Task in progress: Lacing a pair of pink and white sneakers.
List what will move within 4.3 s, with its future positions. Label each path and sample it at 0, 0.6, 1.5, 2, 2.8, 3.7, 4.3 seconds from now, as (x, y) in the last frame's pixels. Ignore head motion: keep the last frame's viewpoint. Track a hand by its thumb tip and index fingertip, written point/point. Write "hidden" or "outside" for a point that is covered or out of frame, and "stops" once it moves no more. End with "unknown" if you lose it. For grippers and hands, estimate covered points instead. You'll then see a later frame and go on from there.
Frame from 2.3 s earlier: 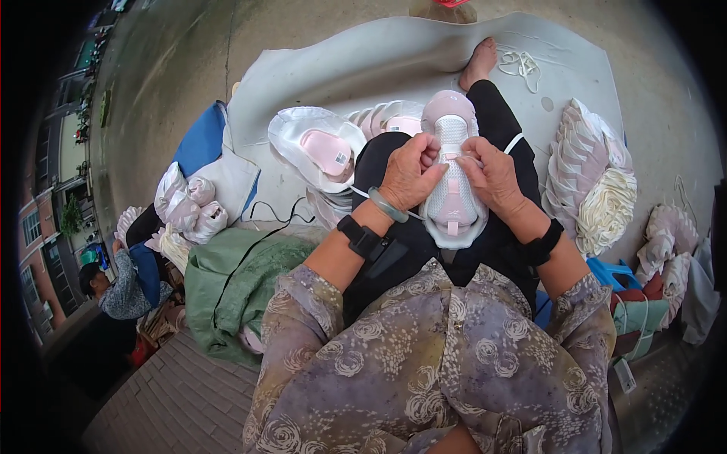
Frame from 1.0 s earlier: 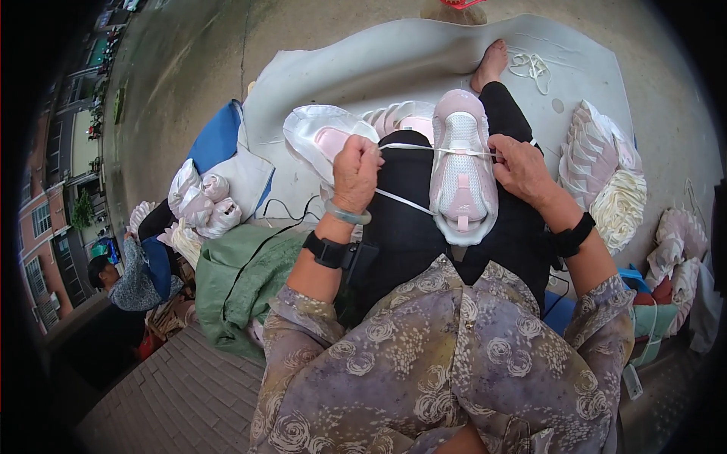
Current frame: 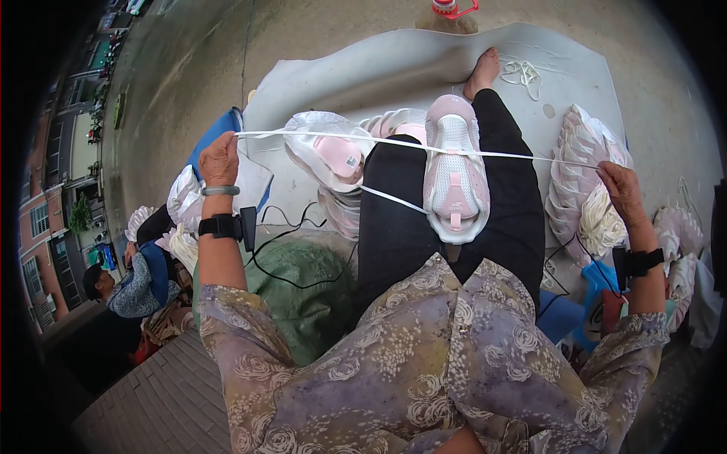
left hand: (233, 137)/(232, 133) (119, 178)/(118, 171) (357, 173)/(350, 188) (426, 159)/(425, 168) (429, 156)/(425, 155) (447, 168)/(435, 145) (437, 173)/(429, 163)
right hand: (598, 169)/(600, 166) (506, 46)/(504, 50) (536, 172)/(535, 178) (477, 151)/(477, 157) (473, 158)/(475, 156) (472, 172)/(479, 150) (474, 167)/(474, 149)

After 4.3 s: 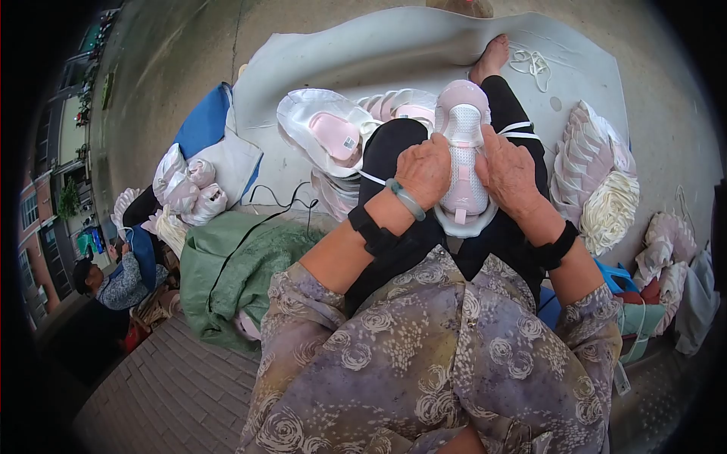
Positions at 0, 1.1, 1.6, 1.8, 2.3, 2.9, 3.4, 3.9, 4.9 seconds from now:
left hand: (443, 161)/(435, 151) (437, 153)/(444, 145) (444, 155)/(438, 126) (449, 158)/(434, 122) (444, 130)/(436, 111) (376, 111)/(382, 88) (382, 104)/(381, 100) (413, 126)/(416, 121) (470, 151)/(447, 113)
right hand: (484, 158)/(485, 139) (458, 156)/(463, 152) (524, 224)/(530, 227) (582, 277)/(588, 281) (513, 198)/(521, 177) (504, 191)/(504, 186) (499, 199)/(501, 200) (575, 252)/(577, 258) (487, 183)/(495, 139)

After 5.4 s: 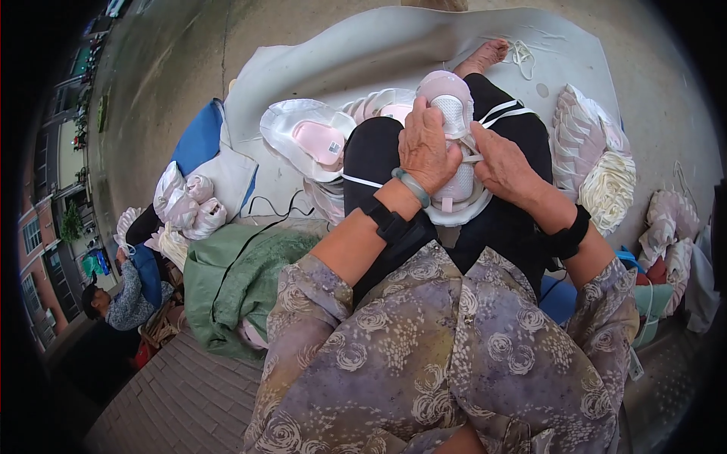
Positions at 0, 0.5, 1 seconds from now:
white shoelace: (466, 142) (474, 149) (447, 138)
left hand: (452, 145)/(438, 117) (459, 145)/(454, 137) (284, 192)/(283, 194)
right hand: (479, 161)/(475, 131) (480, 156)/(461, 135) (478, 165)/(484, 116)

